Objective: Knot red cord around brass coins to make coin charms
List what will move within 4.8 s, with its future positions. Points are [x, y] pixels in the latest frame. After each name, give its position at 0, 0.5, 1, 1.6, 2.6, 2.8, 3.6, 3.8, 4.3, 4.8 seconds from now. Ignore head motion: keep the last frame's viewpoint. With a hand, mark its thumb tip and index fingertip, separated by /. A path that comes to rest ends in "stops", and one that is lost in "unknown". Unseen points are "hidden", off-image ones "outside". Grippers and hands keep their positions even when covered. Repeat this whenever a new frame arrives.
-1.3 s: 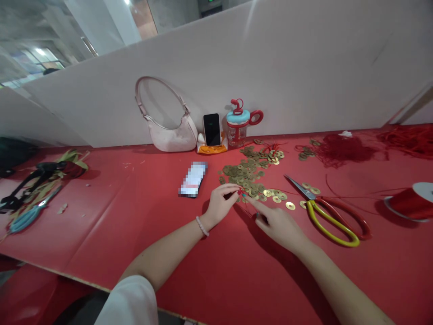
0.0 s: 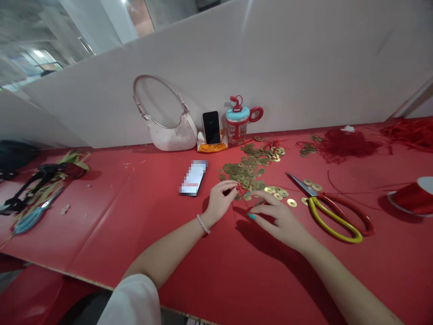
thin red cord: [241, 190] [241, 192] [241, 191] [253, 199] [258, 204] [254, 204] [244, 191] [245, 193] [251, 196] [253, 202]
left hand: [237, 188]/[241, 186] [238, 189]/[242, 188] [237, 189]/[241, 186] [249, 201]/[254, 200] [255, 214]/[259, 216] [252, 208]/[256, 208] [243, 192]/[247, 190] [243, 192]/[248, 191] [248, 197]/[252, 197] [250, 202]/[255, 202]
right hand: [256, 214]/[250, 218] [255, 214]/[243, 205] [254, 215]/[242, 207] [258, 204]/[255, 192] [263, 196]/[264, 200] [260, 200]/[258, 202] [263, 209]/[247, 192] [264, 209]/[246, 194] [262, 203]/[250, 195] [261, 201]/[255, 202]

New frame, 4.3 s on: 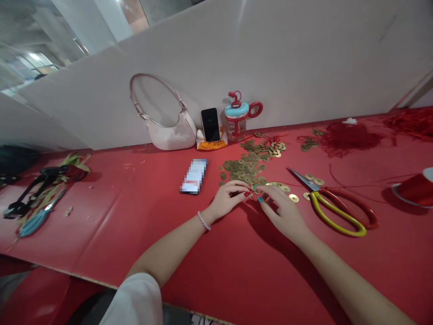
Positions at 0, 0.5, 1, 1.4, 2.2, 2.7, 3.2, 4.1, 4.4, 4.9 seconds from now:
thin red cord: [252, 192] [254, 198] [259, 204] [258, 202] [250, 197] [245, 194] [254, 199] [253, 199] [254, 201] [249, 197]
left hand: [249, 194]/[253, 194] [251, 199]/[256, 199] [255, 210]/[260, 211] [253, 210]/[259, 209] [246, 197]/[249, 196] [243, 193]/[246, 192] [250, 200]/[255, 200] [249, 201]/[254, 200] [250, 205]/[255, 205] [249, 197]/[253, 197]
right hand: [263, 200]/[251, 192] [262, 197]/[256, 198] [265, 196]/[259, 197] [265, 195]/[259, 196] [259, 205]/[251, 206] [259, 203]/[253, 204] [262, 201]/[256, 202] [261, 202]/[254, 204] [263, 198]/[254, 197] [255, 206]/[251, 213]

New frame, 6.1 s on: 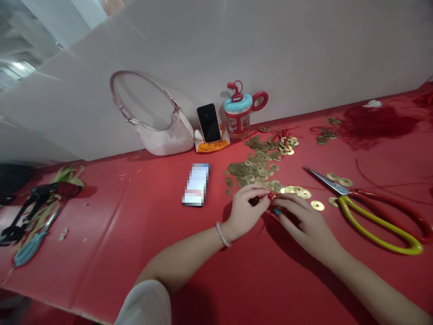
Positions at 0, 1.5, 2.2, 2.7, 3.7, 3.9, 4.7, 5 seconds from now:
thin red cord: [271, 197] [270, 201] [270, 202] [270, 203] [282, 202] [285, 205] [279, 204] [274, 200]
left hand: [269, 196]/[274, 194] [266, 197]/[273, 197] [265, 197]/[272, 197] [266, 198]/[273, 197] [272, 206]/[280, 207] [275, 211]/[283, 212] [274, 204]/[281, 206] [270, 199]/[274, 199]
right hand: [279, 211]/[269, 206] [276, 217]/[277, 230] [275, 221]/[274, 231] [276, 216]/[274, 226] [296, 197]/[293, 198] [307, 190]/[302, 190] [293, 194]/[287, 188] [285, 207]/[279, 193]

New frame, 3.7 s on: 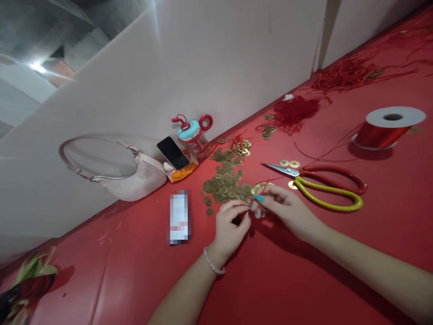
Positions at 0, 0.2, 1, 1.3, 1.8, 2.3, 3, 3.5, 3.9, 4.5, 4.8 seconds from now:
thin red cord: [251, 207] [254, 209] [249, 210] [244, 207] [243, 205] [242, 205] [247, 207] [247, 208] [251, 212] [256, 220] [249, 215]
left hand: [247, 213]/[253, 211] [251, 216]/[257, 216] [246, 211]/[251, 210] [242, 207]/[245, 206] [240, 206]/[243, 205] [239, 206]/[243, 204] [246, 209]/[250, 207] [245, 209]/[248, 207] [249, 212]/[253, 212] [252, 222]/[258, 221] [247, 215]/[250, 216]
right hand: [256, 199]/[256, 201] [261, 190]/[260, 189] [254, 196]/[251, 191] [254, 210]/[246, 198] [260, 216]/[241, 208] [261, 218]/[241, 206] [257, 206]/[245, 205] [256, 204]/[249, 207] [255, 205]/[249, 208] [258, 202]/[251, 203] [257, 205]/[250, 198]

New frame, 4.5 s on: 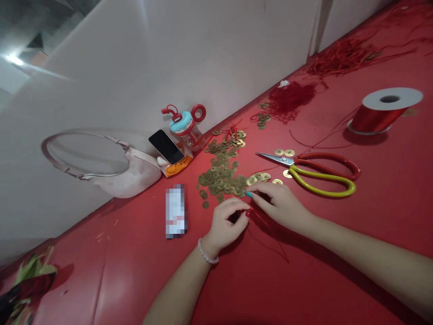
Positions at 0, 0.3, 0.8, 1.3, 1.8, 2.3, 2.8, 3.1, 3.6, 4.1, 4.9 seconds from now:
thin red cord: [251, 210] [244, 205] [240, 202] [234, 197] [244, 200] [244, 200] [245, 200] [245, 200] [244, 200] [253, 215] [240, 199]
left hand: [247, 212]/[253, 211] [242, 206]/[245, 206] [236, 202]/[239, 202] [231, 197]/[234, 197] [240, 204]/[245, 202] [241, 204]/[246, 202] [242, 203]/[247, 201] [242, 204]/[247, 200] [241, 204]/[247, 201] [251, 220]/[256, 219] [235, 199]/[239, 196]
right hand: [253, 192]/[246, 194] [252, 195]/[245, 189] [250, 207]/[247, 212] [254, 201]/[245, 203] [251, 196]/[244, 197] [250, 197]/[245, 201] [250, 197]/[248, 202] [250, 198]/[249, 202] [250, 198]/[246, 201] [252, 195]/[251, 197] [251, 200]/[251, 208]

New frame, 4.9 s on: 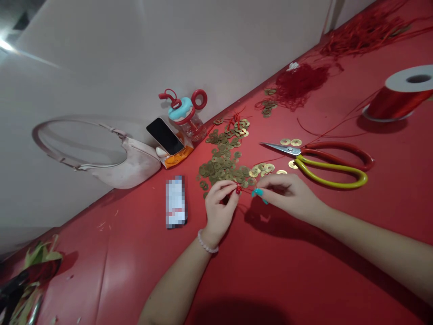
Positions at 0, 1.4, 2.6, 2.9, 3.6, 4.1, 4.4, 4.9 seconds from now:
thin red cord: [243, 190] [240, 192] [240, 193] [242, 193] [247, 192] [259, 199] [249, 193] [236, 185]
left hand: [237, 190]/[241, 187] [235, 191]/[240, 187] [235, 192]/[240, 187] [238, 193]/[243, 189] [244, 195]/[249, 193] [253, 209]/[262, 209] [245, 196]/[252, 194] [233, 187]/[238, 183]
right hand: [254, 191]/[254, 199] [248, 203]/[250, 212] [247, 204]/[251, 215] [248, 199]/[246, 202] [252, 188]/[249, 188] [255, 176]/[255, 178] [253, 184]/[248, 173] [257, 194]/[244, 191]

